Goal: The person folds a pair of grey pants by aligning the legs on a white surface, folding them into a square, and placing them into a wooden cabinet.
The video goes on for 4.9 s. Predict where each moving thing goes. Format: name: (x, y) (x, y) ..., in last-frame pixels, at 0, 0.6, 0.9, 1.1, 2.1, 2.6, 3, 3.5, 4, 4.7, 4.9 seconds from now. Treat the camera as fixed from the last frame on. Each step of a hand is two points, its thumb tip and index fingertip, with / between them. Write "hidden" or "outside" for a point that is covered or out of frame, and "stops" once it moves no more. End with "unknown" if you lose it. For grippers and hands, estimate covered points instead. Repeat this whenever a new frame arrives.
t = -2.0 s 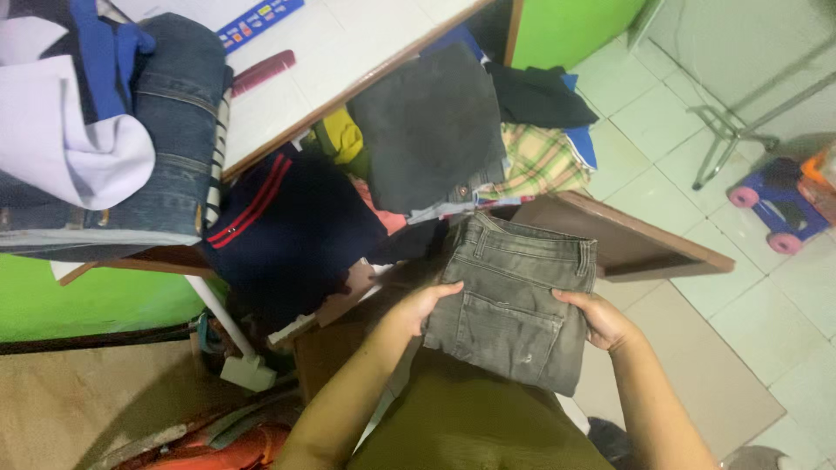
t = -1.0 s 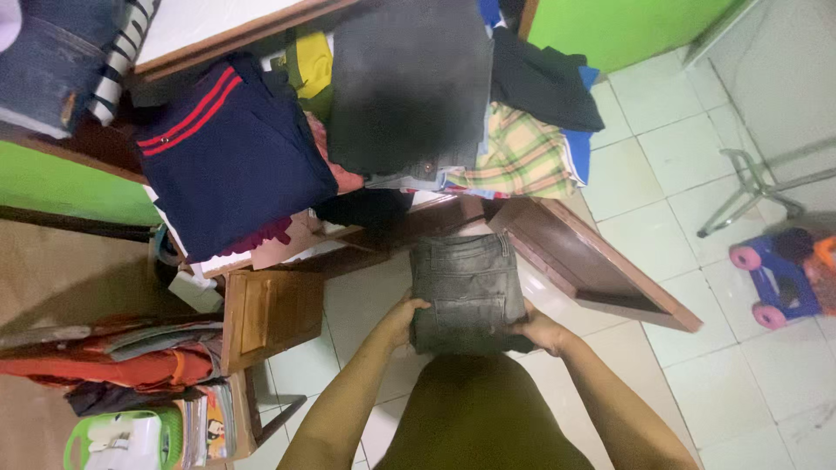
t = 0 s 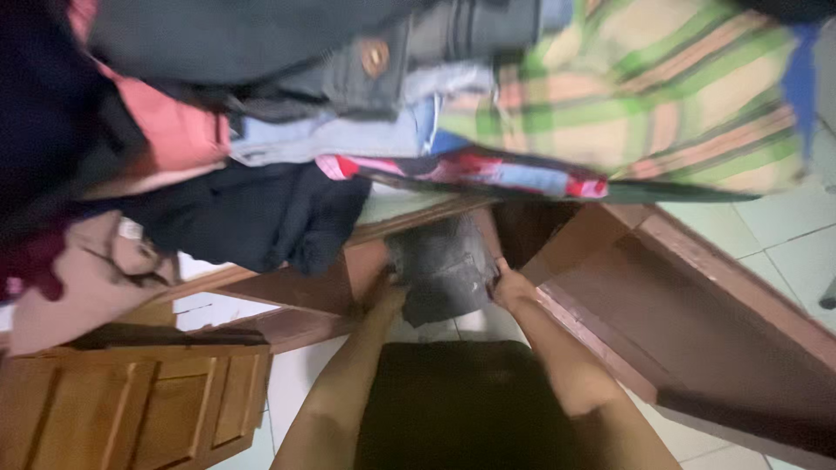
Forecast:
faded grey jeans with back pocket: (441, 266) (460, 262) (467, 248) (465, 250) (465, 250) hidden hidden hidden hidden hidden hidden
dark grey pants: (300, 39) (300, 39) (300, 39) (300, 39) (300, 39) (300, 39) (300, 39) (505, 116) (500, 115) (446, 152) (408, 171)
left hand: (410, 284)/(404, 273) (409, 234)/(404, 226) (422, 229)/(421, 223) (429, 244)/(429, 238) (441, 332)/(454, 325) outside/(424, 393) unknown
right hand: (488, 283)/(499, 263) (475, 230)/(490, 213) (478, 207)/(487, 198) (469, 232)/(474, 223) (613, 329)/(568, 315) unknown

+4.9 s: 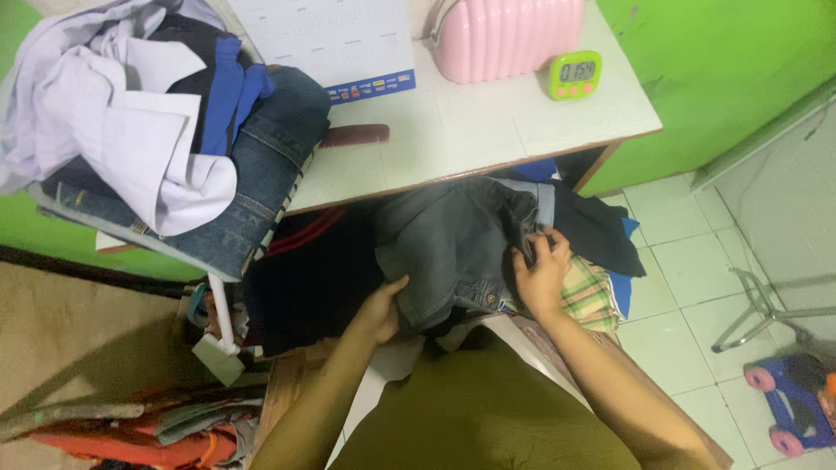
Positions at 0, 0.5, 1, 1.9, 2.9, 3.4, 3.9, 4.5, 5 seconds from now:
dark grey pants: (455, 251) (435, 248) (440, 250) (465, 250) (508, 247) (516, 245) (516, 245) (516, 245) (512, 251)
left hand: (408, 274)/(415, 278) (383, 284)/(381, 269) (383, 284)/(376, 264) (371, 276)/(361, 261) (411, 264)/(394, 234) (481, 298)/(492, 257) (506, 286)/(519, 275) (425, 219)/(430, 201) (422, 208)/(421, 200)
right hand: (516, 251)/(531, 238) (502, 251)/(527, 215) (503, 251)/(532, 225) (542, 250)/(554, 237) (491, 287)/(493, 265) (501, 292)/(505, 254) (489, 318)/(514, 257) (660, 289)/(665, 283) (553, 227)/(561, 202)

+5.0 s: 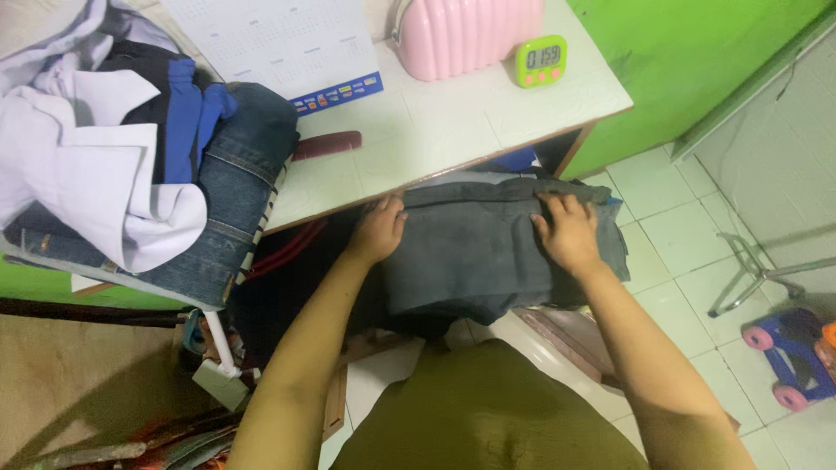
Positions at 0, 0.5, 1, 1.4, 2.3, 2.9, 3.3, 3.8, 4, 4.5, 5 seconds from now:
dark grey pants: (496, 248) (496, 247) (498, 251) (500, 255) (498, 255) (386, 268) (370, 262) (369, 263) (394, 258) (449, 254) (435, 248)
left hand: (404, 214)/(402, 206) (403, 227)/(396, 222) (400, 211)/(394, 204) (411, 224)/(404, 200) (399, 265)/(396, 255) (174, 327)/(176, 319) (150, 318)/(136, 312) (126, 325)/(122, 318) (149, 312)/(130, 301) (335, 286)/(326, 260) (435, 294)/(445, 274)
right hand: (535, 219)/(541, 193) (544, 236)/(565, 231) (600, 235)/(622, 231) (604, 247)/(608, 246) (454, 313)/(435, 294) (474, 291)/(491, 273) (565, 284)/(567, 292) (612, 241)/(604, 225) (692, 212)/(676, 194) (617, 262)/(610, 266) (574, 294)/(579, 291)

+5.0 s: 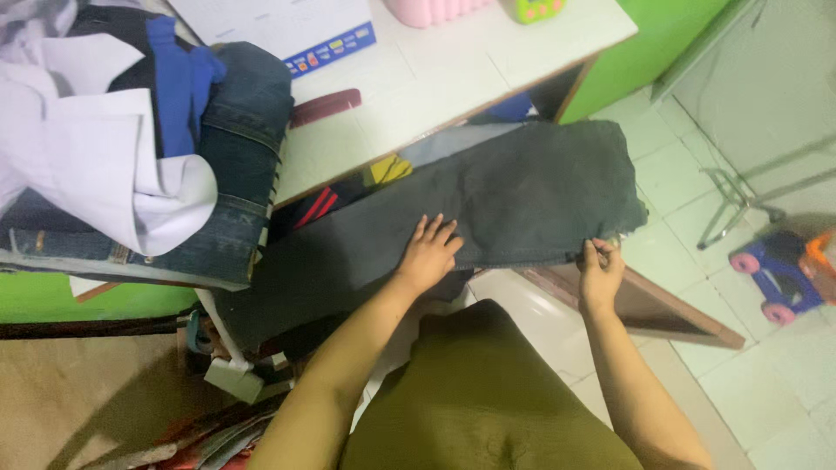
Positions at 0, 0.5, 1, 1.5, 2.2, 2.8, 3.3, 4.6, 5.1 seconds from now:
dark grey pants: (444, 215) (440, 221) (451, 221) (460, 220) (465, 218) (461, 215) (442, 220) (454, 217) (453, 219)
left hand: (451, 260)/(459, 239) (448, 271)/(455, 266) (503, 278)/(508, 250) (588, 246)/(593, 223) (576, 224)/(593, 206) (575, 272)/(581, 243) (548, 241)/(577, 222) (562, 242)/(568, 219) (562, 254)/(570, 217)
right hand: (587, 243)/(591, 240) (585, 262)/(589, 254) (593, 250)/(606, 246) (625, 237)/(608, 227) (580, 222)/(584, 226) (584, 223)/(559, 223) (624, 215)/(596, 221) (568, 234)/(574, 239) (572, 235)/(575, 238)

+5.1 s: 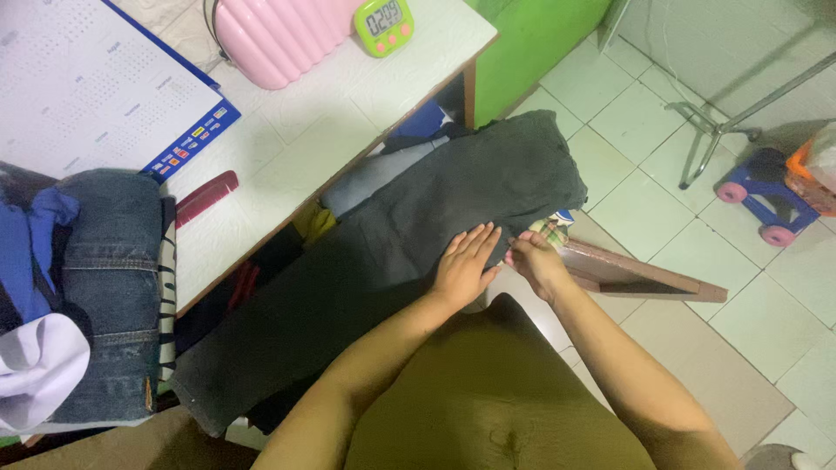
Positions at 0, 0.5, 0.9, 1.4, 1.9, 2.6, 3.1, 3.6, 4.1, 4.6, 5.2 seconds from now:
left hand: (499, 267)/(497, 227) (484, 265)/(495, 235) (495, 261)/(492, 239) (494, 264)/(493, 251) (488, 265)/(492, 253) (484, 262)/(503, 238) (478, 276)/(500, 245) (464, 271)/(480, 248) (474, 276)/(480, 247) (476, 267)/(483, 250) (480, 267)/(486, 250)
right hand: (513, 238)/(517, 241) (489, 257)/(491, 252) (499, 261)/(498, 255) (502, 253)/(509, 250) (534, 223)/(533, 234) (533, 209)/(532, 214) (500, 238)/(511, 206) (500, 240)/(507, 215) (489, 258)/(488, 243) (531, 214)/(532, 222) (522, 216)/(544, 214)

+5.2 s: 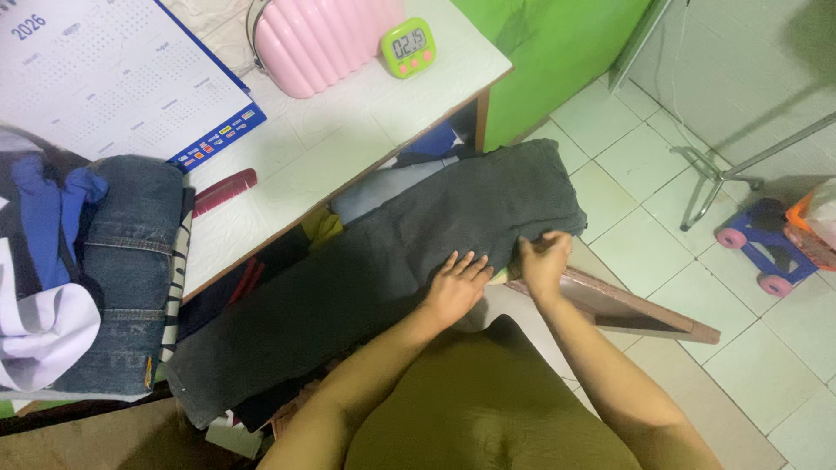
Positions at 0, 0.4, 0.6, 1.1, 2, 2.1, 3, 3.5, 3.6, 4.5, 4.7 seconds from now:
dark grey pants: (384, 262) (386, 268) (386, 268) (386, 268) (386, 268) (386, 268) (376, 268) (433, 235) (431, 229) (462, 228) (488, 199)
left hand: (480, 286)/(488, 269) (483, 282)/(484, 267) (475, 291)/(480, 265) (472, 294)/(474, 269) (329, 329)/(312, 316) (285, 344)/(255, 333) (197, 409)/(201, 387) (368, 359)/(374, 326) (399, 317)/(410, 288) (518, 289)/(499, 241) (491, 287)/(482, 249)
right hand: (525, 240)/(547, 239) (487, 280)/(485, 241) (491, 278)/(485, 240) (483, 286)/(467, 246) (466, 296)/(435, 260) (461, 297)/(434, 261) (463, 289)/(437, 254) (464, 299)/(439, 261) (466, 306)/(452, 271) (553, 200)/(546, 196) (593, 163)/(574, 161)

